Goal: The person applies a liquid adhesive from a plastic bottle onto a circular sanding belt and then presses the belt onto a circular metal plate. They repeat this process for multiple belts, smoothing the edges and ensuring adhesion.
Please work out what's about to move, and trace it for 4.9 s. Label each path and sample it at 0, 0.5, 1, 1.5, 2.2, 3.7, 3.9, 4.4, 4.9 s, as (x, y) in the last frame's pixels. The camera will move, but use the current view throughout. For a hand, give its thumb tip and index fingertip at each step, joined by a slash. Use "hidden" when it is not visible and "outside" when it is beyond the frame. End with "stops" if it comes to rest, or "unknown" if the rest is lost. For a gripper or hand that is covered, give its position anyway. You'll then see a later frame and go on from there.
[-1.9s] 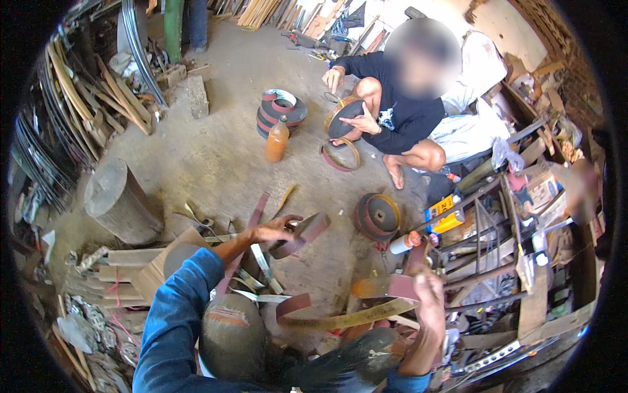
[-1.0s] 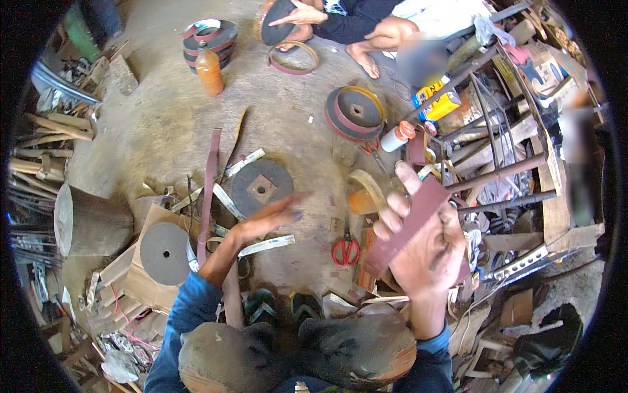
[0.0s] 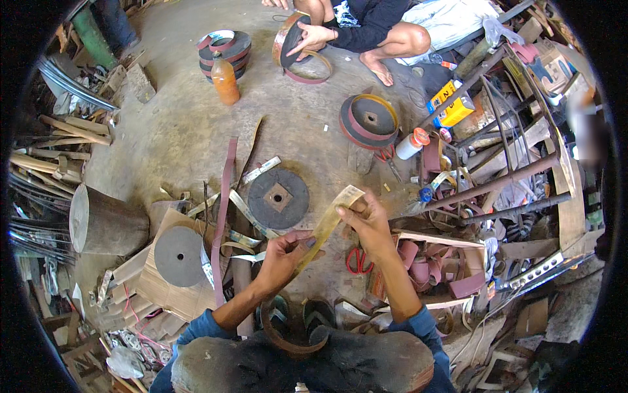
dark round grinding wheel: (278, 198) (278, 198) (279, 197) (304, 231) (262, 198) (227, 134) (233, 109) (218, 140) (236, 197)
maroon sanding strip with tan backing: (312, 246) (331, 272) (354, 263) (331, 260) (326, 303) (248, 220) (254, 203) (279, 201) (331, 163)
left hand: (311, 245)/(317, 233) (293, 230)/(296, 227) (291, 235)/(290, 199) (280, 225)/(285, 211) (281, 226)/(238, 191) (158, 143)/(203, 119) (146, 127)/(188, 116) (118, 169)/(167, 129) (162, 186)/(210, 152)
right hand: (340, 207)/(343, 196) (351, 218)/(354, 208) (353, 220)/(355, 210) (324, 222)/(315, 219) (308, 236)/(321, 253) (297, 249)/(290, 229) (319, 244)/(321, 221) (320, 184)/(320, 174) (315, 198)/(314, 169)

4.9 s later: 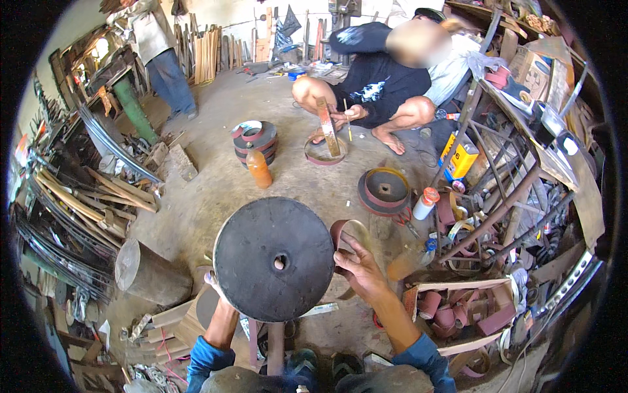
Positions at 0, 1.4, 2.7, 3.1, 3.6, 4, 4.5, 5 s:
dark round grinding wheel: (275, 259) (309, 301) (336, 278) (332, 275) (324, 270) (320, 276) (321, 273) (302, 242)
maroon sanding strip with tan backing: (345, 228) (343, 246) (348, 252) (345, 255) (336, 251) (332, 260) (324, 262) (306, 233)
left hand: (217, 244)/(254, 224) (286, 306)/(310, 271) (337, 320)/(329, 269) (333, 315)/(325, 263) (332, 300)/(323, 258) (331, 294)/(323, 257) (325, 283)/(317, 251) (317, 254)/(291, 232)
right hand: (334, 255)/(335, 234) (363, 282)/(357, 260) (356, 270)/(356, 264) (366, 279)/(351, 268) (346, 289)/(330, 276) (338, 294)/(327, 279) (327, 289)/(323, 275) (317, 281)/(329, 252)

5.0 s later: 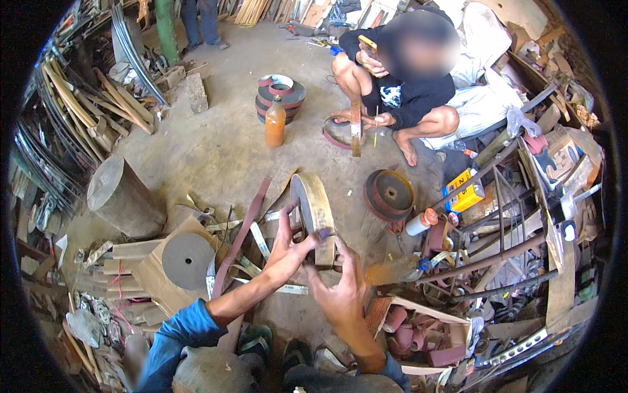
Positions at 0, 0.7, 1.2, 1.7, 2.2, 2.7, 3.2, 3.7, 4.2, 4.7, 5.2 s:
dark round grinding wheel: (311, 218) (256, 185) (260, 191) (282, 200) (293, 209) (291, 217) (293, 212) (309, 224) (322, 239) (329, 241) (330, 269)
maroon sanding strip with tan backing: (319, 211) (341, 237) (343, 243) (345, 251) (344, 251) (281, 208) (291, 203) (307, 215) (324, 232) (337, 237) (369, 275)
left hand: (324, 237)/(299, 204) (211, 172)/(234, 165) (210, 180)/(233, 171) (252, 196)/(265, 178) (285, 219)/(258, 197) (295, 227)/(268, 202) (299, 234)/(278, 202) (306, 236)/(298, 214) (323, 277)/(310, 220) (327, 284)/(320, 229) (314, 256)/(354, 226)
right hand: (314, 265)/(339, 239) (365, 259)/(376, 244) (366, 259)/(380, 240) (354, 259)/(368, 244) (347, 257)/(361, 243) (315, 263)/(324, 238) (313, 269)/(312, 239) (308, 271)/(315, 240) (324, 270)/(350, 231) (328, 278)/(360, 234) (374, 266)/(354, 260)

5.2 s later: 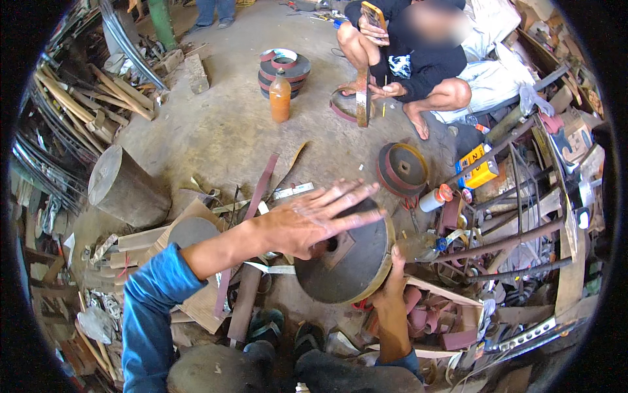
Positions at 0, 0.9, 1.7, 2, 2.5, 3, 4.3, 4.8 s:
dark round grinding wheel: (343, 252) (331, 267) (287, 223) (293, 228) (294, 230) (252, 206) hidden (281, 215)
maroon sanding strip with tan backing: (386, 257) (362, 266) (293, 223) (299, 228) (299, 230) (247, 206) hidden (284, 216)
lit cigarette: hidden hidden hidden hidden hidden (358, 312) outside hidden
left hand: (326, 237)/(370, 204) (309, 256)/(351, 228) (271, 219)/(271, 166) (279, 222)/(277, 169) (281, 226)/(276, 170) (247, 195)/(241, 147) unknown
right hand: (391, 247)/(369, 240) (370, 236)/(356, 241) outside outside outside/(395, 380) (356, 330)/(367, 324) outside (382, 362)/(388, 360)

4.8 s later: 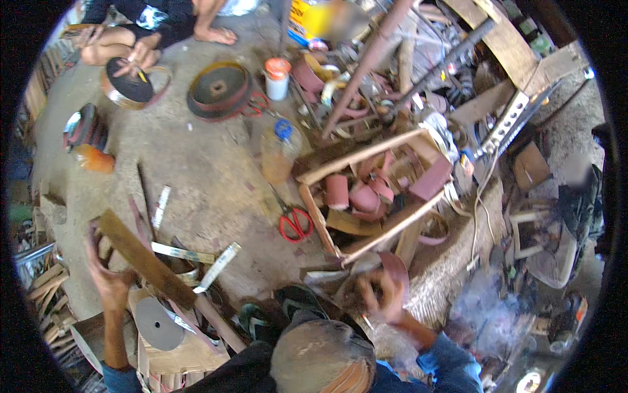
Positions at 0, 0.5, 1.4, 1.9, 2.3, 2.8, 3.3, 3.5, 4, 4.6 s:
dark round grinding wheel: (145, 258) (176, 262) (180, 255) (175, 254) (162, 254) (145, 248) (122, 240) (113, 236) (91, 236) (85, 242)
maroon sanding strip with tan backing: (147, 256) (183, 245) (180, 224) (172, 223) (153, 222) (128, 212) (105, 208) (98, 205) (82, 214) (80, 229)
left hand: (131, 269)/(92, 229) (173, 276)/(126, 243) (181, 262)/(160, 238) (180, 263)/(160, 239) (171, 262)/(142, 238) (159, 259)/(120, 233) (134, 255)/(84, 238) (125, 253)/(75, 241) (102, 257)/(54, 259) (93, 254)/(45, 266)
right hand: (360, 283)/(363, 276) (283, 146)/(275, 139) (179, 140)/(106, 157) (180, 137)/(115, 151) (182, 133)/(99, 148) (223, 134)/(112, 142) (310, 161)/(137, 119) (307, 169)/(151, 117) (281, 197)/(168, 134) (261, 202)/(188, 175)

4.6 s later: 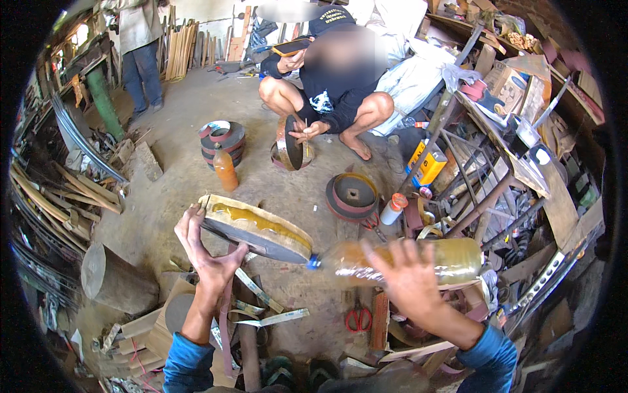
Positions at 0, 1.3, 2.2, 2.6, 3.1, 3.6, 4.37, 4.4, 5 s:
dark round grinding wheel: (255, 231) (237, 256) (270, 271) (304, 297) (308, 301) (308, 299) (307, 295) stops
maroon sanding strip with tan backing: (259, 221) (211, 274) (274, 270) (312, 295) (328, 296) (330, 292) stops
blue-capped plastic glue bottle: (400, 263) (380, 247) (359, 249) stops
small sandpaper scrap: hidden hidden hidden (349, 245) (324, 277) (326, 268) (325, 272) stops
left hand: (241, 241)/(200, 209) (209, 231)/(173, 195) (264, 271)/(247, 227) (290, 299)/(289, 254) (296, 307)/(304, 268) (298, 308)/(304, 273) (296, 305)/(306, 272) stops
right hand: (387, 280)/(367, 246) (384, 257)/(410, 254) (349, 300)/(346, 290) (354, 247)/(353, 237) (342, 291)/(321, 274) (346, 281)/(331, 272) (341, 284)/(333, 278) (341, 284)/(333, 279) (343, 284)/(328, 276)

